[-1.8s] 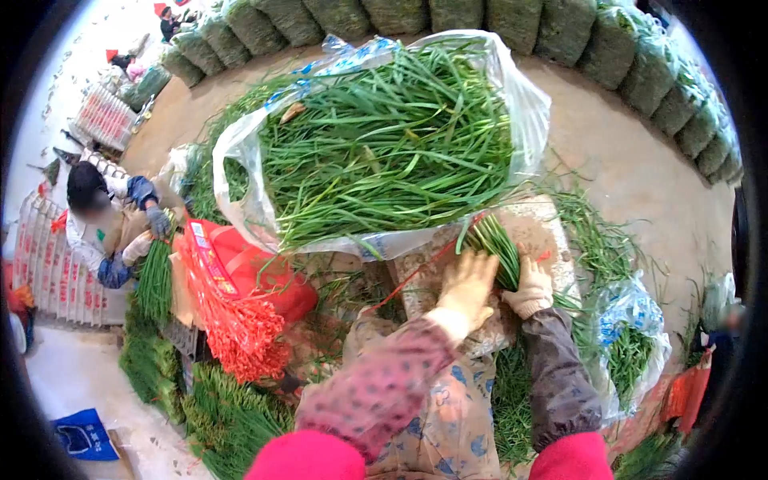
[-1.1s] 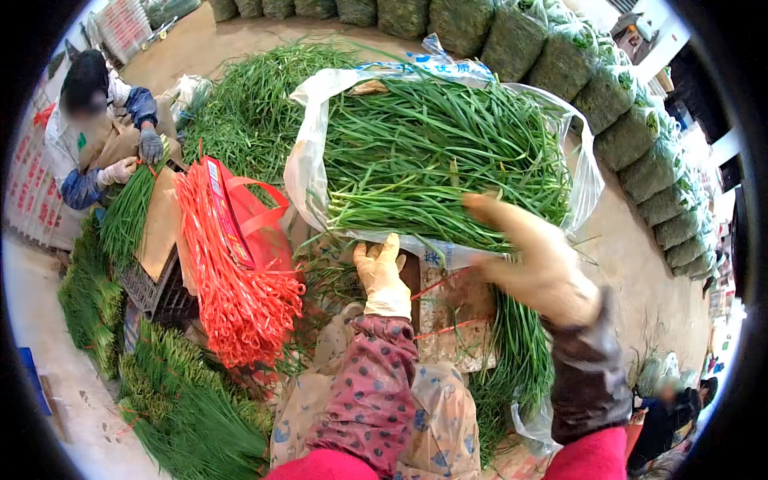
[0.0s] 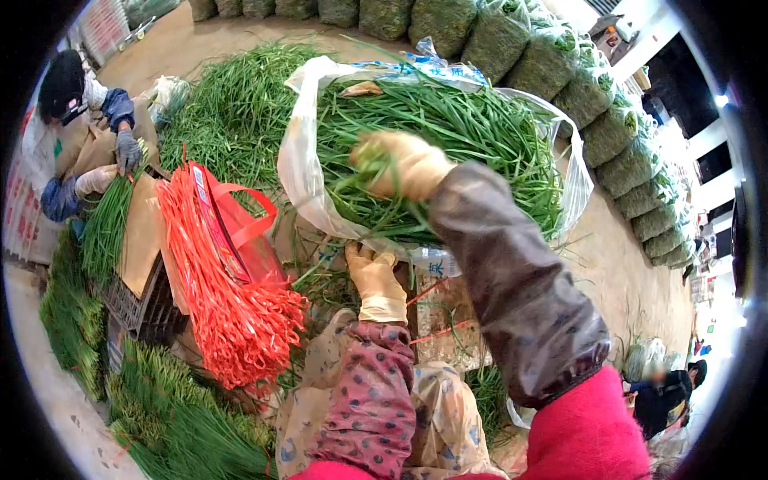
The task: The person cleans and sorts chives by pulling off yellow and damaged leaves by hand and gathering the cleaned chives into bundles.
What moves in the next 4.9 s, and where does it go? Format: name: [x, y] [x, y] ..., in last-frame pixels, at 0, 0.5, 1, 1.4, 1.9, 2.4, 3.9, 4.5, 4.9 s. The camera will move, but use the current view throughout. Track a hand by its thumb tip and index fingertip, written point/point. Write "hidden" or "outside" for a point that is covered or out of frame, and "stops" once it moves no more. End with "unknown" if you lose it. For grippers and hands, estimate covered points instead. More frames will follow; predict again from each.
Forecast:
handful of green chives: [386, 186] [402, 186] hidden [608, 394] [544, 450] [541, 449] [505, 450] [497, 457] [504, 476]
left hand: [391, 252]/[361, 233] [414, 246]/[384, 203] [439, 272]/[429, 229] [405, 226]/[413, 212] [388, 216]/[386, 210] [483, 265]/[479, 268] [450, 221]/[421, 212] [420, 167]/[409, 159] [625, 474]/[627, 455]
right hand: [370, 179]/[357, 151] [377, 196]/[362, 167] unknown

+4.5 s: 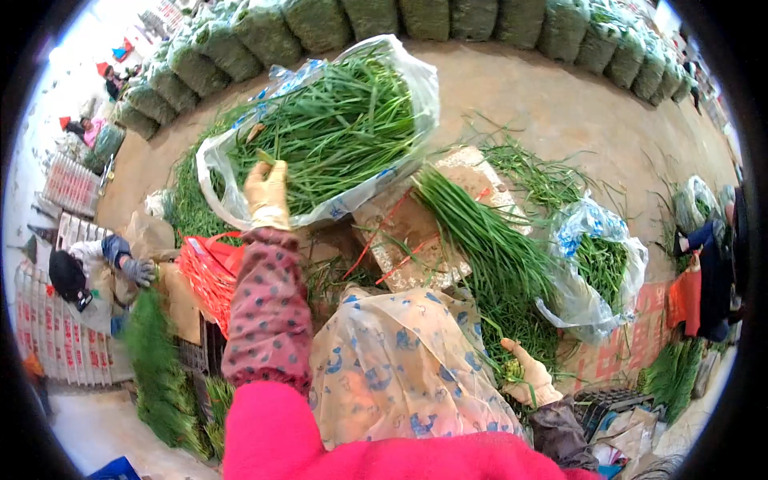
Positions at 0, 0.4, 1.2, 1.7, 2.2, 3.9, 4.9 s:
handful of green chives: [506, 366] [524, 390] [565, 390] [518, 304] [491, 203] [481, 375] [497, 395]
left hand: [279, 163]/[275, 162] [641, 359]/[641, 327] [565, 377]/[576, 370] [528, 337]/[537, 312] [486, 257]/[479, 222] [484, 353]/[501, 351] [480, 433]/[495, 395]
right hand: [498, 377]/[505, 349] [523, 386]/[518, 372] [527, 447]/[532, 429] [560, 368]/[574, 333] [490, 256]/[509, 189] [458, 443]/[448, 438] [595, 315]/[593, 309]

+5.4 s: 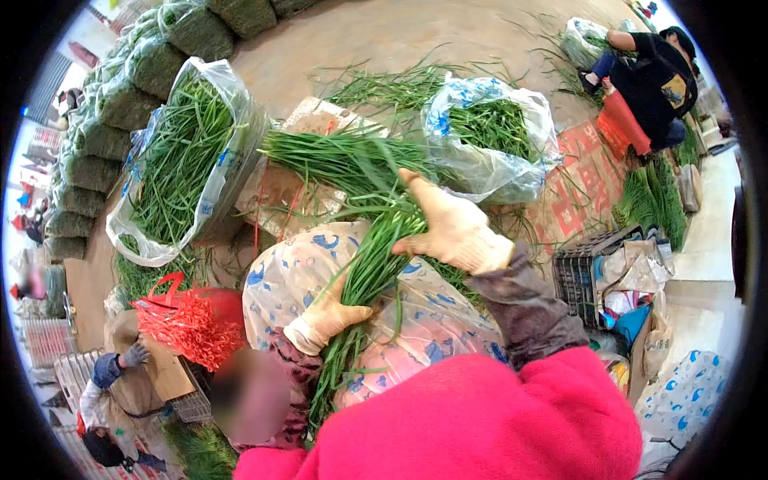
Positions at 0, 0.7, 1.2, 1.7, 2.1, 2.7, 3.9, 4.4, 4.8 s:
handful of green chives: [367, 276] [362, 263] [357, 277] [365, 285] [360, 284] [355, 282] [367, 292] [375, 296] [373, 297]
left hand: [372, 314]/[370, 261] [339, 307]/[349, 252] [326, 314]/[338, 269] [361, 315]/[354, 286] [369, 317]/[359, 285] [355, 308]/[352, 287] [371, 330]/[364, 299] stops
right hand: [402, 245]/[411, 174] [389, 243]/[402, 190] [440, 245]/[454, 217] [408, 190]/[369, 213] [409, 245]/[406, 221] [388, 247]/[384, 230] [427, 248]/[422, 241] [403, 260]/[392, 238] [391, 260]/[385, 254]

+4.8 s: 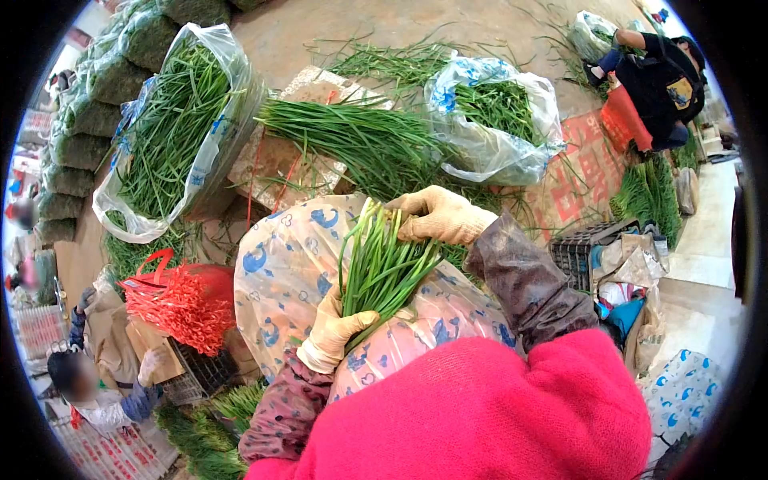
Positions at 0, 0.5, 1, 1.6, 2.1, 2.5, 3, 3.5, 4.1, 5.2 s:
left hand: [376, 314]/[367, 277] [373, 315]/[372, 279] [381, 318]/[383, 288] [370, 312]/[368, 287] [374, 313]/[368, 282] [371, 311]/[367, 280] [389, 316]/[375, 274] [376, 316]/[373, 280] [358, 310]/[362, 285] [353, 304]/[361, 280]
right hand: [398, 234]/[391, 228] [533, 174]/[535, 175] [387, 234]/[369, 229] [449, 251]/[450, 221] [470, 184]/[469, 181] [468, 255]/[466, 227] [456, 298]/[434, 316] [415, 225]/[409, 228] [491, 142]/[481, 149] [412, 241]/[405, 234]

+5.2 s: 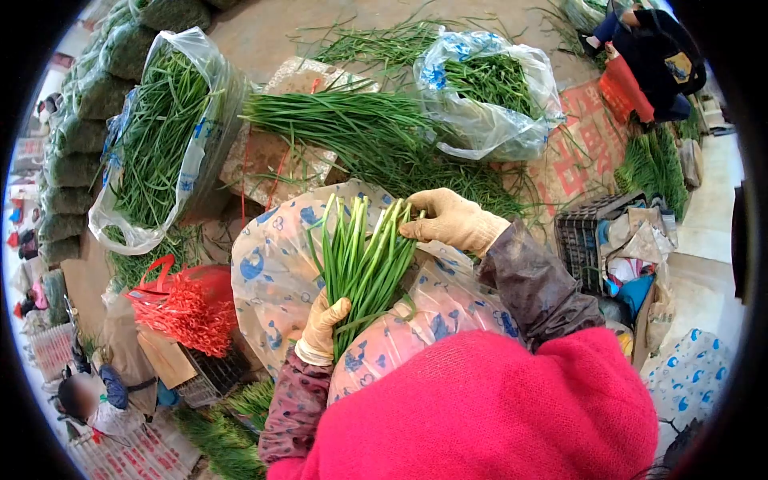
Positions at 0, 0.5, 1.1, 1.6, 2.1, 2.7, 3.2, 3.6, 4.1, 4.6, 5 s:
handful of green chives: [360, 266] [365, 267] [368, 265] [372, 269] [363, 259] [357, 267] [510, 101] [349, 176] [273, 247] [290, 195] [470, 171]
left hand: [348, 302]/[356, 274] [344, 300]/[356, 275] [352, 302]/[362, 273] [350, 307]/[361, 279] [339, 287]/[354, 267] [335, 282]/[336, 251] [320, 273]/[293, 236] [413, 237]/[314, 151] [244, 230]/[205, 212] [289, 175]/[262, 160] [309, 165]/[278, 162]
right hand: [404, 232]/[397, 223] [507, 158]/[512, 154] [417, 227]/[413, 215] [476, 151]/[464, 153] [396, 263]/[361, 192] [346, 213]/[341, 200] [554, 16]/[551, 0] [290, 179]/[287, 150] [354, 280]/[326, 230] [315, 225]/[300, 171] [448, 184]/[454, 167]

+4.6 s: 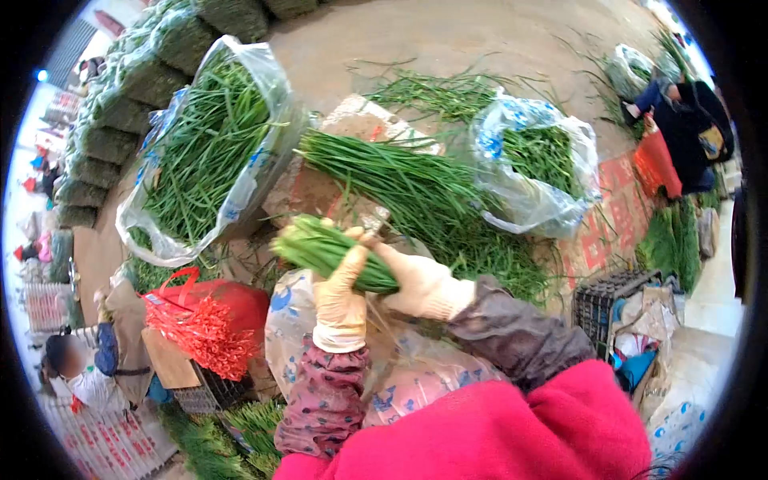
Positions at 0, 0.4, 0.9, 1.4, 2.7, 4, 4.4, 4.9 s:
handful of green chives: [354, 264] [512, 250] [518, 231] [508, 256] [365, 158] [352, 151] stops
left hand: [363, 251]/[330, 222] [358, 215]/[326, 204] [449, 267]/[449, 258] [429, 178]/[432, 189] [189, 248]/[206, 269] [261, 148]/[234, 104] [267, 124]/[237, 104] [271, 115]/[248, 82]
right hand: [378, 302]/[369, 243] [495, 267]/[501, 248] [503, 239]/[509, 230] [495, 270]/[501, 260] [349, 172]/[348, 133] [277, 96]/[256, 82] [282, 86]/[271, 74] [288, 93]/[276, 83]

